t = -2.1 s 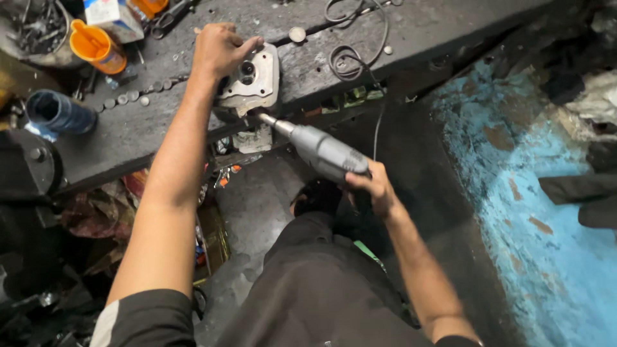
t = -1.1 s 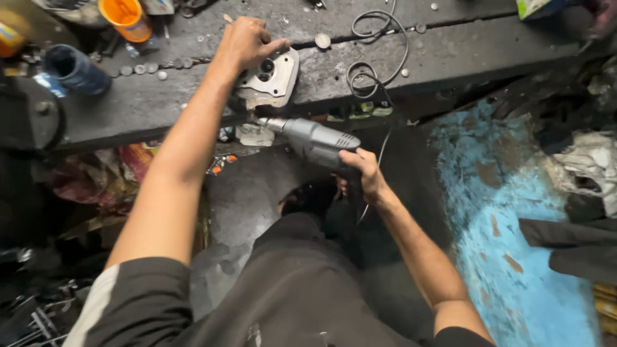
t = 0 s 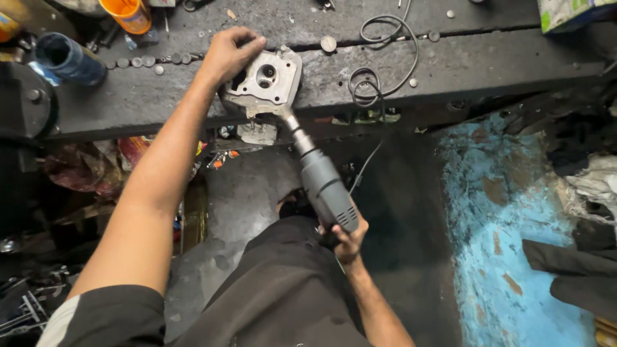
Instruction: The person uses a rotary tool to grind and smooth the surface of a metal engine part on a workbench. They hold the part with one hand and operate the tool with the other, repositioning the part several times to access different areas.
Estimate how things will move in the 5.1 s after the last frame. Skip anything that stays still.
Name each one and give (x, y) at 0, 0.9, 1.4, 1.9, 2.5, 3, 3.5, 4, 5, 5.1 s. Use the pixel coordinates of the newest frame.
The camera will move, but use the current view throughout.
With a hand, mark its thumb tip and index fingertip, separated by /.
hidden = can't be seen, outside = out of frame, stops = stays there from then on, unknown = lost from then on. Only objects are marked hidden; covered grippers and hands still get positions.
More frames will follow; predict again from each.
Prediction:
grey corded electric drill: (325, 188) (327, 163) (319, 201) (298, 208) (316, 180) (308, 157) (322, 182) (301, 167) (294, 180) (295, 178)
silver metal engine cylinder head: (264, 83) (268, 84) (277, 85) (284, 81) (284, 81) (278, 73) (276, 74) (276, 72) (281, 84) (280, 84)
left hand: (261, 43)/(256, 41) (267, 42)/(262, 41) (254, 43)/(256, 40) (249, 42)/(258, 35) (277, 51)/(265, 52) (267, 43)/(255, 47) (274, 40)/(262, 43) (271, 41)/(259, 47) (291, 55)/(276, 57) (289, 55)/(275, 55)
right hand: (335, 224)/(335, 198) (349, 191)/(343, 176) (329, 234)/(338, 201) (306, 244)/(324, 207) (314, 217)/(341, 184) (309, 195)/(339, 160) (329, 218)/(344, 187) (294, 194)/(320, 161) (287, 206)/(313, 174) (289, 201)/(313, 171)

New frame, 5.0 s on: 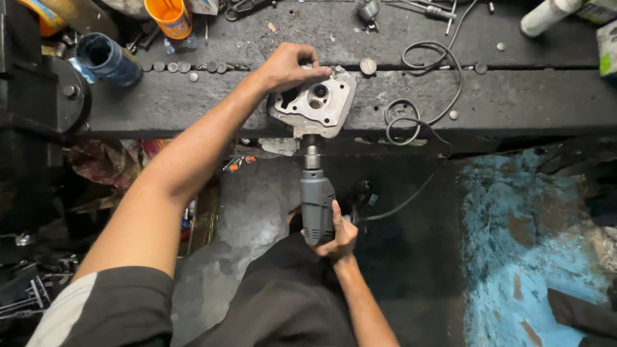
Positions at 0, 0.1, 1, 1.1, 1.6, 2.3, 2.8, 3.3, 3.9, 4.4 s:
grey corded electric drill: (316, 202) (316, 200) (331, 198) (346, 194) (360, 210) (371, 187) (347, 217) (340, 213) (339, 208) (359, 196)
silver metal engine cylinder head: (313, 102) (313, 102) (309, 99) (309, 99) (308, 95) (312, 96) (312, 96) (312, 95) (313, 89) (314, 85)
left hand: (327, 75)/(311, 74) (326, 74)/(310, 72) (325, 73)/(309, 70) (324, 72)/(308, 70) (322, 65)/(308, 65) (320, 68)/(305, 67) (319, 64)/(305, 66) (321, 62)/(306, 64) (319, 60)/(303, 62) (318, 52)/(299, 57)
right hand: (305, 228)/(337, 200) (307, 222)/(337, 195) (329, 238)/(352, 188) (345, 234)/(363, 184) (373, 252)/(372, 219) (388, 227)/(382, 206) (344, 259)/(371, 220) (333, 244)/(364, 213) (331, 232)/(366, 208) (358, 222)/(360, 217)

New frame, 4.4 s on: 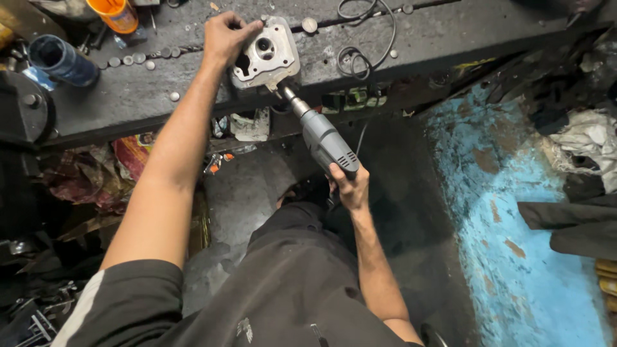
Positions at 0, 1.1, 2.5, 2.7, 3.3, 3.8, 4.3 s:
grey corded electric drill: (327, 143) (323, 166) (320, 158) (323, 154) (318, 154) (258, 190) (324, 166)
left hand: (261, 22)/(246, 31) (266, 26)/(252, 33) (278, 43)/(252, 40) (278, 41)/(253, 36) (277, 39)/(253, 37) (275, 40)/(252, 36) (280, 49)/(259, 39)
right hand: (331, 164)/(333, 162) (335, 193)/(342, 166) (320, 186)/(341, 159) (323, 179)/(343, 153) (316, 181)/(338, 151) (276, 216)/(281, 180) (325, 194)/(343, 168)

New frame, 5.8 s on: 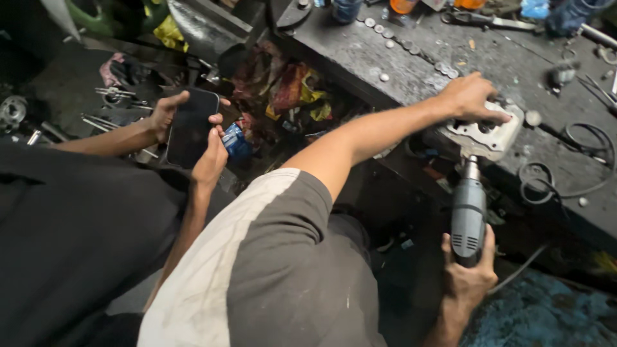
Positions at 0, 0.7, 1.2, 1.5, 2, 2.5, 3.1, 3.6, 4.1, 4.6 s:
grey corded electric drill: (469, 217) (458, 218) (431, 210) (419, 201) (435, 201) (463, 200) (488, 230) (436, 212) (449, 188) (453, 232)
silver metal engine cylinder head: (484, 128) (478, 126) (471, 124) (472, 116) (469, 117) (463, 117) (462, 114) (456, 117) stops
left hand: (521, 125)/(495, 103) (507, 123)/(487, 104) (497, 117)/(472, 99) (496, 109)/(475, 91) (494, 113)/(475, 95) (488, 110)/(466, 93) (486, 109)/(477, 89) (482, 117)/(469, 93) (482, 116)/(471, 92) (484, 112)/(470, 89)
right hand: (447, 233)/(490, 224) (431, 232)/(483, 225) (408, 218)/(453, 219) (398, 205)/(440, 209) (408, 214)/(458, 211) (433, 215)/(489, 208) (491, 257)/(499, 245) (420, 235)/(453, 228) (423, 221)/(480, 185) (462, 270)/(442, 256)

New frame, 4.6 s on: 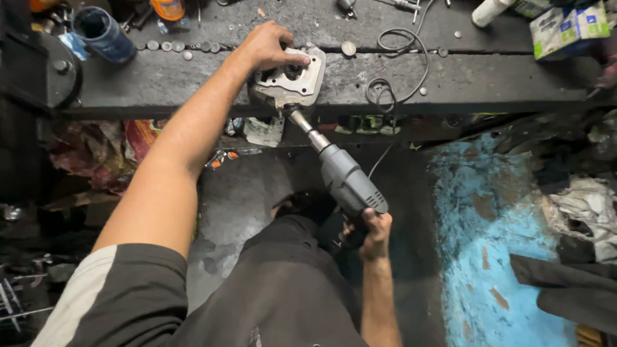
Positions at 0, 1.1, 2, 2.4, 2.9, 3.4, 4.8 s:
grey corded electric drill: (348, 181) (338, 196) (335, 168) (315, 168) (323, 163) (414, 174) (391, 100)
silver metal engine cylinder head: (289, 77) (298, 81) (298, 81) (296, 76) (297, 71) (292, 74) (321, 87)
left hand: (307, 65)/(286, 51) (308, 66)/(284, 60) (308, 65)/(286, 57) (307, 57)/(283, 54) (303, 51)/(278, 52) (307, 58)/(286, 51) (306, 131)/(294, 77)
right hand: (370, 208)/(355, 204) (356, 224)/(351, 208) (354, 197)/(333, 188) (312, 186)/(301, 178) (313, 188)/(335, 167) (423, 211)/(392, 191) (402, 123)/(398, 109)

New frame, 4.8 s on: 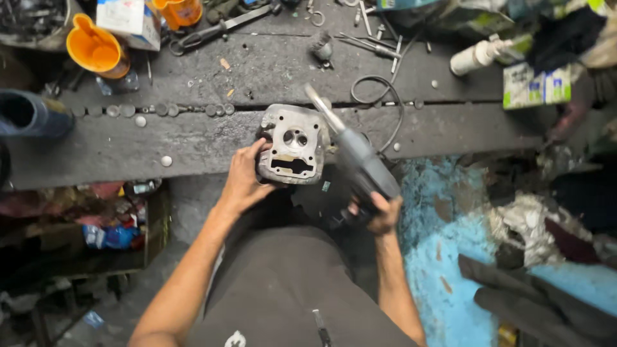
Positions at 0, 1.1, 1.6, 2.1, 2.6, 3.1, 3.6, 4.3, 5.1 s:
grey corded electric drill: (364, 166) (351, 82) (452, 93) (465, 104) (443, 128) (409, 182) (375, 194) (371, 192) (362, 185)
silver metal engine cylinder head: (293, 145) (283, 140) (285, 128) (268, 139) (240, 139) (274, 140) (283, 127) (282, 123) (278, 124)
left hand: (279, 186)/(265, 139) (280, 181)/(242, 127) (331, 140)/(272, 116) (316, 143)/(298, 104) (226, 151)/(195, 141) (273, 109)/(249, 102) (279, 98)/(254, 94) (273, 94)/(248, 94) (272, 95)/(249, 91)
right hand: (373, 196)/(371, 172) (381, 92)/(352, 66) (505, 101)/(460, 102) (508, 125)/(464, 114) (490, 139)/(445, 133) (448, 203)/(416, 164) (395, 215)/(376, 202) (392, 210)/(371, 201) (377, 206)/(372, 171)

